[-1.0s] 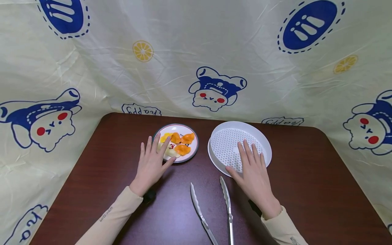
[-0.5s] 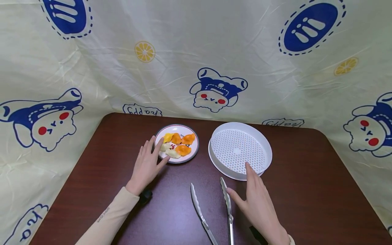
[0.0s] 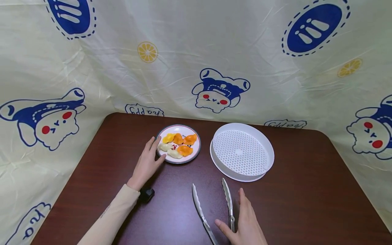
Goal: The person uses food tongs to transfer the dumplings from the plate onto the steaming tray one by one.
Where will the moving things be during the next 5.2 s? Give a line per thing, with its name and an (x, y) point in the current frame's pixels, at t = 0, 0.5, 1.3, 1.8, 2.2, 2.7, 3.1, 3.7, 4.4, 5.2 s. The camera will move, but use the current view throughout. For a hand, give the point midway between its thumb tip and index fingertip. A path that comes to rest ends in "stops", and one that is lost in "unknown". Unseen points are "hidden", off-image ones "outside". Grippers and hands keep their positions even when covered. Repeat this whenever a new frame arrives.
metal food tongs: (219, 221) (219, 221) (219, 222) (218, 220) (215, 207) (216, 180) (214, 168) (210, 159) (208, 154) (208, 152)
right hand: (234, 202) (228, 217) (227, 220) (226, 214) (226, 206) (229, 181) (224, 169) (219, 158) (215, 152) (214, 149)

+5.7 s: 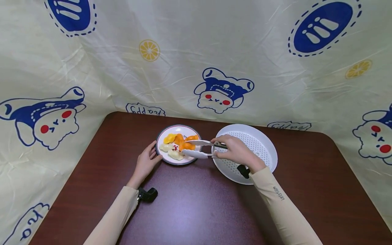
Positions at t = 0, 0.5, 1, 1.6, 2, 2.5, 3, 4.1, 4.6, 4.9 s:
metal food tongs: (213, 150) (227, 142) (250, 140) (270, 141) (273, 143) (273, 142) (267, 139) (221, 138) (215, 138) (215, 138)
orange dumpling: (187, 146) (200, 139) (221, 136) (240, 136) (244, 137) (245, 138) stops
right hand: (219, 148) (233, 141) (255, 138) (272, 140) (275, 140) (275, 141) (270, 138) (226, 135) (219, 135) (219, 136)

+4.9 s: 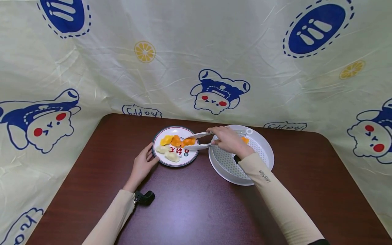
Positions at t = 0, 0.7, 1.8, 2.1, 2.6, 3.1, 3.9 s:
metal food tongs: (212, 139) (213, 139) (241, 135) (253, 137) (269, 145) (281, 151) (283, 151)
orange dumpling: (189, 142) (189, 143) (213, 134) (223, 136) (240, 143) (250, 147) (252, 149)
right hand: (216, 137) (217, 136) (246, 133) (257, 136) (272, 144) (283, 148) (284, 148)

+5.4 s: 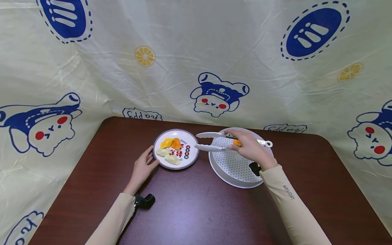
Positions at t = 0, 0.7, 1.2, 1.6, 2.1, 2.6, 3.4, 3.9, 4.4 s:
metal food tongs: (228, 142) (202, 145) (200, 145) (201, 144) (206, 143) (201, 147) (205, 144) (222, 141) (245, 141)
orange dumpling: (176, 144) (176, 144) (176, 144) (177, 144) (178, 146) (177, 147) (182, 144) (195, 140) (216, 138)
right hand: (232, 139) (209, 143) (205, 142) (207, 140) (212, 139) (207, 143) (211, 140) (226, 138) (249, 138)

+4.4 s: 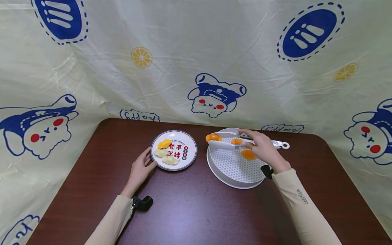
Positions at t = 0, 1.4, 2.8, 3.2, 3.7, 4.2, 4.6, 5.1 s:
metal food tongs: (243, 142) (251, 149) (212, 140) (195, 139) (189, 140) (191, 139) (202, 137) (230, 140)
orange dumpling: (214, 138) (225, 144) hidden hidden hidden (223, 145) stops
yellow dumpling: (164, 144) (164, 144) (164, 144) (164, 144) (164, 144) (166, 142) (174, 139) (200, 139)
right hand: (246, 138) (255, 145) (217, 136) (201, 135) (195, 135) (197, 134) (207, 133) (234, 137)

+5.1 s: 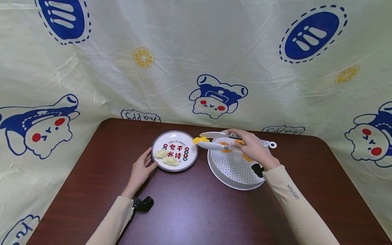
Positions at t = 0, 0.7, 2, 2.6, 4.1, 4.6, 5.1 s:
metal food tongs: (231, 141) (261, 154) (267, 163) (260, 155) (199, 158) (196, 160) (196, 161)
yellow dumpling: (201, 140) (230, 149) (233, 156) stops
right hand: (235, 138) (266, 151) (271, 158) (266, 152) (205, 153) (203, 154) (203, 156)

